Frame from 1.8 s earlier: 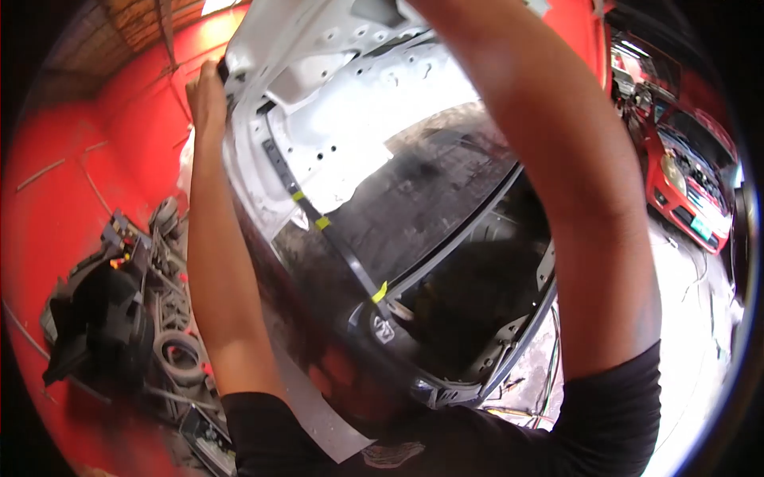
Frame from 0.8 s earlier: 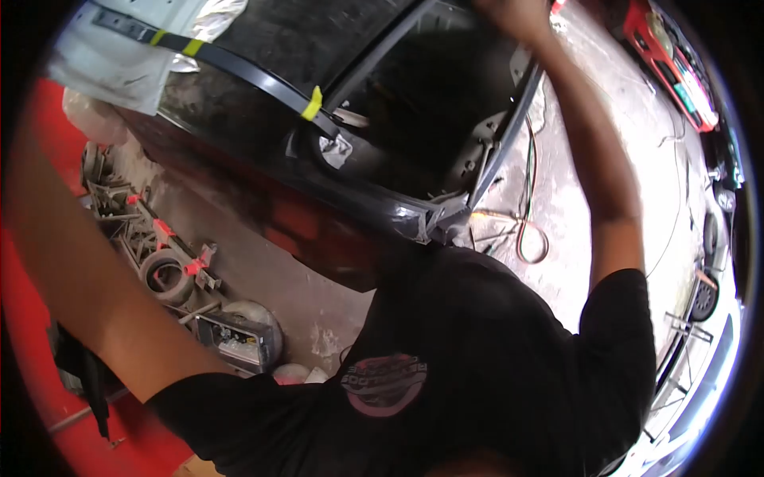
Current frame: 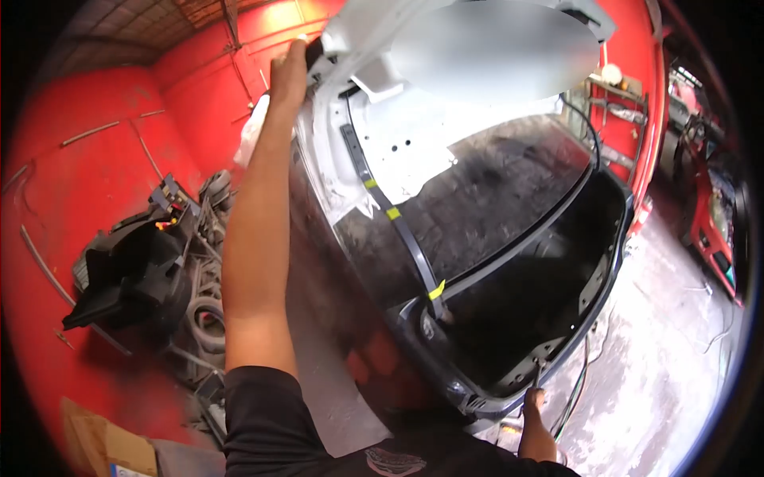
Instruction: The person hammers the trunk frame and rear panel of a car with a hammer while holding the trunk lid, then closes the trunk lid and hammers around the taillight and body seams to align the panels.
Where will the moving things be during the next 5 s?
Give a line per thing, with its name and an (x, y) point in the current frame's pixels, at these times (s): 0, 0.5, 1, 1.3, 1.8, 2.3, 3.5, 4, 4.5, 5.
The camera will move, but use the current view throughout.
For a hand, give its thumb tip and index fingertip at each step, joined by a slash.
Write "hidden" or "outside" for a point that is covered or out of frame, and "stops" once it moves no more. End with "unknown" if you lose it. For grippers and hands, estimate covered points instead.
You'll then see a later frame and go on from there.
white car trunk lid: (442, 60) (436, 47) (508, 80) (606, 200) (584, 341) (564, 358) (595, 299) (583, 284) (558, 303) (559, 306)
metal hammer: (536, 379) (567, 368) (612, 371) (669, 408) (657, 415) (628, 421) (568, 466) outside outside outside
left hand: (299, 38)/(306, 66) (304, 42)/(309, 70) (370, 66)/(373, 60) (510, 236)/(510, 192) (539, 374)/(558, 354) (535, 394)/(553, 378) (601, 301)/(605, 253) (637, 246)/(635, 206) (609, 318)/(617, 283) (612, 301)/(628, 267)
right hand: (532, 388)/(534, 391) (547, 381)/(549, 382) (591, 379)/(588, 379) (648, 412)/(651, 399) (630, 421)/(636, 411) (605, 424)/(614, 416) (549, 474)/(555, 473) outside outside outside

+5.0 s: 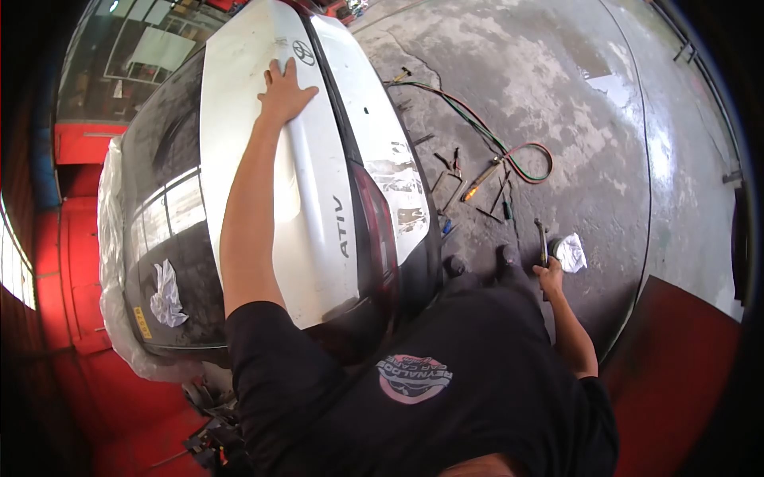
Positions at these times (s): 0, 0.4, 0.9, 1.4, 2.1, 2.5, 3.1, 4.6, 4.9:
white car trunk lid: (308, 149) (301, 137) (318, 153) (319, 192) (333, 195) stops
metal hammer: (543, 248) (548, 235) (553, 243) (547, 253) (548, 262) (507, 288) (449, 306) (422, 290) (421, 289)
left hand: (315, 90)/(289, 59) (294, 64)/(267, 33) (345, 88)/(319, 59) (350, 172)/(340, 144) (414, 297)/(411, 276) (421, 298)/(419, 278) (317, 301)/(306, 281) (320, 300)/(312, 276) (321, 300)/(312, 275)
right hand: (537, 267)/(542, 260) (542, 256)/(546, 249) (548, 258)/(551, 259) (546, 266)/(549, 270) (545, 270)/(547, 273) (504, 298)/(503, 300) (447, 317)/(446, 306) (423, 302)/(423, 291) (422, 302)/(423, 290)

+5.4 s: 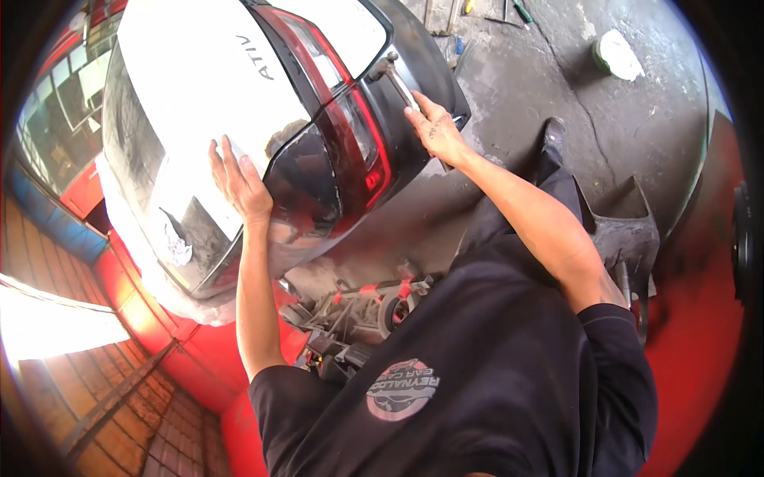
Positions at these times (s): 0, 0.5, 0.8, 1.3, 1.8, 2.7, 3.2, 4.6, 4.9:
metal hammer: (403, 92) (421, 105) (410, 78) (375, 46) (374, 50) (385, 65) (421, 81) (630, 28) (629, 5)
left hand: (244, 158)/(225, 137) (244, 159)/(224, 138) (245, 160)/(225, 139) (247, 161)/(226, 138) (248, 160)/(228, 137) (247, 160)/(227, 138) (247, 160)/(227, 138) (430, 68)/(408, 58) (374, 68)/(407, 62)
right hand: (411, 110)/(415, 98) (421, 131)/(427, 118) (405, 97)/(419, 90) (364, 67)/(379, 59) (361, 69)/(377, 61) (383, 96)/(386, 78) (422, 105)/(430, 83) (635, 45)/(635, 40) (647, 25)/(643, 16)

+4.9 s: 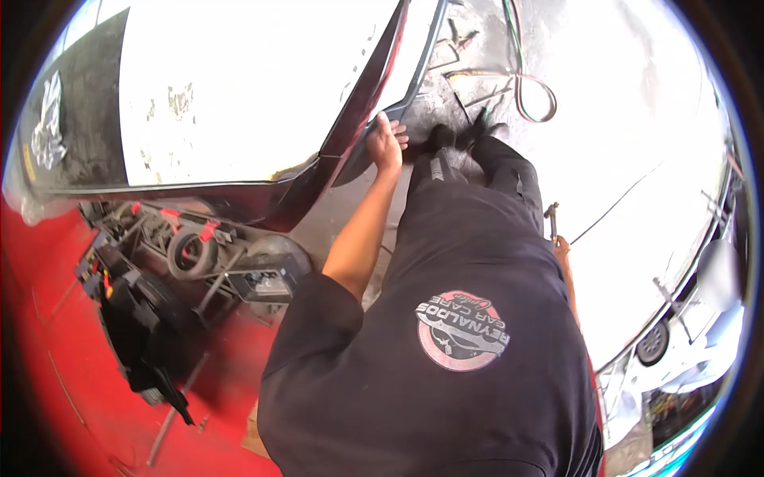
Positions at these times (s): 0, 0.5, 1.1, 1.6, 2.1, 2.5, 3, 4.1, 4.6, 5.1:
metal hammer: (554, 227) (622, 176) (645, 153) (660, 70) hidden hidden hidden hidden hidden outside
left hand: (378, 115)/(398, 125) (400, 123)/(379, 133) (380, 90)/(357, 114) (392, 78)/(387, 89) outside unknown
right hand: (550, 245)/(554, 236) (619, 194)/(619, 184) (644, 166)/(645, 166) (663, 82)/(661, 80) unknown

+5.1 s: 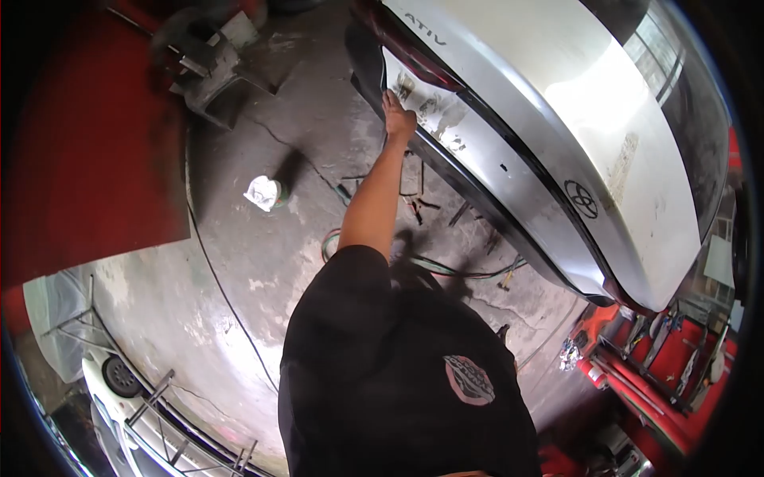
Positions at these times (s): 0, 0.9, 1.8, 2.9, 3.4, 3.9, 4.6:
metal hammer: (504, 335) (507, 336) (495, 330) (481, 353) (477, 350) (428, 373) (425, 368)
left hand: (410, 110)/(389, 90) (395, 68)/(378, 47) (389, 256)/(388, 251) (410, 295)/(409, 286) (393, 342)/(391, 335) (371, 375)/(369, 366) (367, 372)/(364, 367)
right hand: (503, 359)/(504, 355) (505, 357)/(504, 352) (497, 347)/(497, 341) (478, 370)/(478, 370) (474, 361)/(477, 358) (432, 391)/(433, 379) (429, 384)/(433, 373)

